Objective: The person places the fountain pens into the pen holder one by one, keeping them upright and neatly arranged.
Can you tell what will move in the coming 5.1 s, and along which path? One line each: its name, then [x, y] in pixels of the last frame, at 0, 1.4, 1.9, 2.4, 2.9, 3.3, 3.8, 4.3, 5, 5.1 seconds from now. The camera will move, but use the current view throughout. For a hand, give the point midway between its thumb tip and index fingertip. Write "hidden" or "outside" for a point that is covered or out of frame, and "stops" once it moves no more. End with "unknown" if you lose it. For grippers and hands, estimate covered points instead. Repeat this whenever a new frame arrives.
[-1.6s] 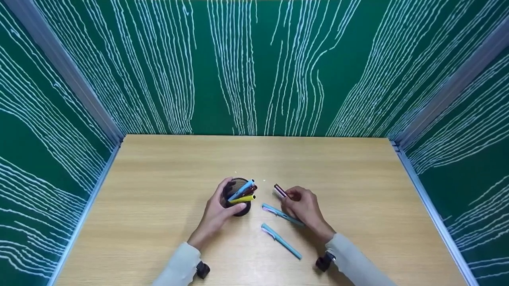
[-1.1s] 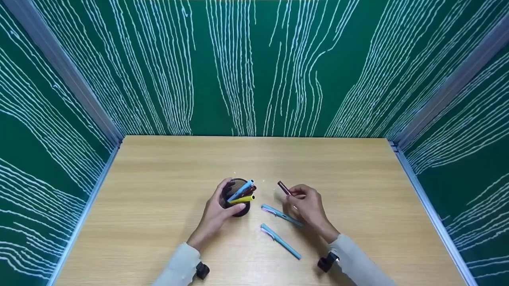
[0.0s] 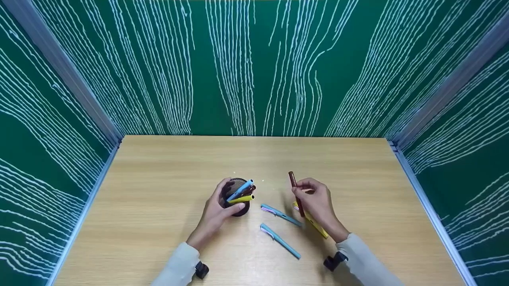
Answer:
dark red fountain pen: [297, 194] [293, 181] [291, 178] [289, 176] [284, 174] [276, 173] [268, 174] [259, 178] [255, 185] [253, 186]
right hand: [304, 187] [306, 177] [305, 175] [303, 174] [298, 171] [291, 168] [282, 169] [272, 174] [268, 183] [267, 183]

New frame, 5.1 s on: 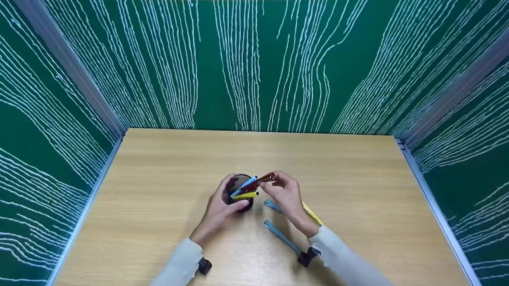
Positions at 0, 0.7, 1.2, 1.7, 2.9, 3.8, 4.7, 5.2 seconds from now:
dark red fountain pen: [258, 183] [254, 184] [247, 189] stops
right hand: [272, 180] [267, 181] [262, 183] [273, 182] [307, 189] [316, 202] [316, 206] [316, 208]

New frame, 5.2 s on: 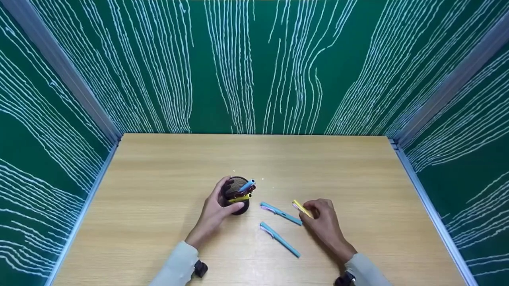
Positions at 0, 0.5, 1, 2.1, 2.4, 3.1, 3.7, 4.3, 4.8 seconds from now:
yellow fountain pen: [310, 215] [310, 216] [314, 212] [313, 201] [309, 198] [301, 196] [292, 188] [284, 180] [278, 173]
right hand: [312, 209] [312, 211] [315, 205] [318, 197] [315, 194] [309, 189] [304, 184] [296, 176] [291, 169]

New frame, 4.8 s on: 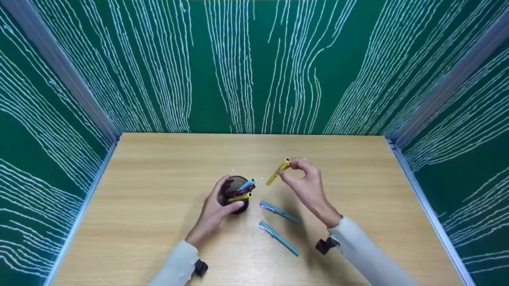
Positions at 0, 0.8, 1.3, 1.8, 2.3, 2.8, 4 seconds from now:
yellow fountain pen: [278, 172] [267, 163] [257, 171] [253, 174] [252, 175] [248, 177] [239, 187]
right hand: [291, 168] [281, 160] [271, 166] [267, 171] [265, 171] [264, 172] [277, 183]

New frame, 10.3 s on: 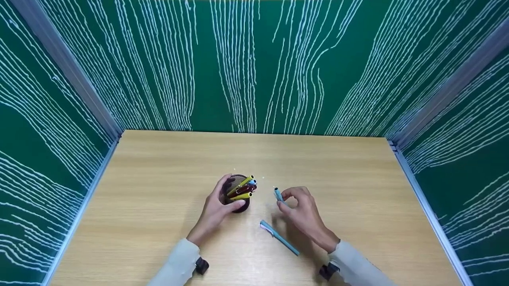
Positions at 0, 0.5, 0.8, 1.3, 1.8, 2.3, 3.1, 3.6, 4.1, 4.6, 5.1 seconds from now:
light blue fountain pen: [282, 201] [280, 196] [283, 190] [285, 182] [284, 176] [278, 173] [265, 174] [257, 177] [252, 179] [242, 185] [241, 187]
right hand: [288, 199] [293, 194] [295, 188] [299, 179] [298, 173] [292, 169] [279, 171] [271, 174] [266, 175] [265, 175] [270, 180]

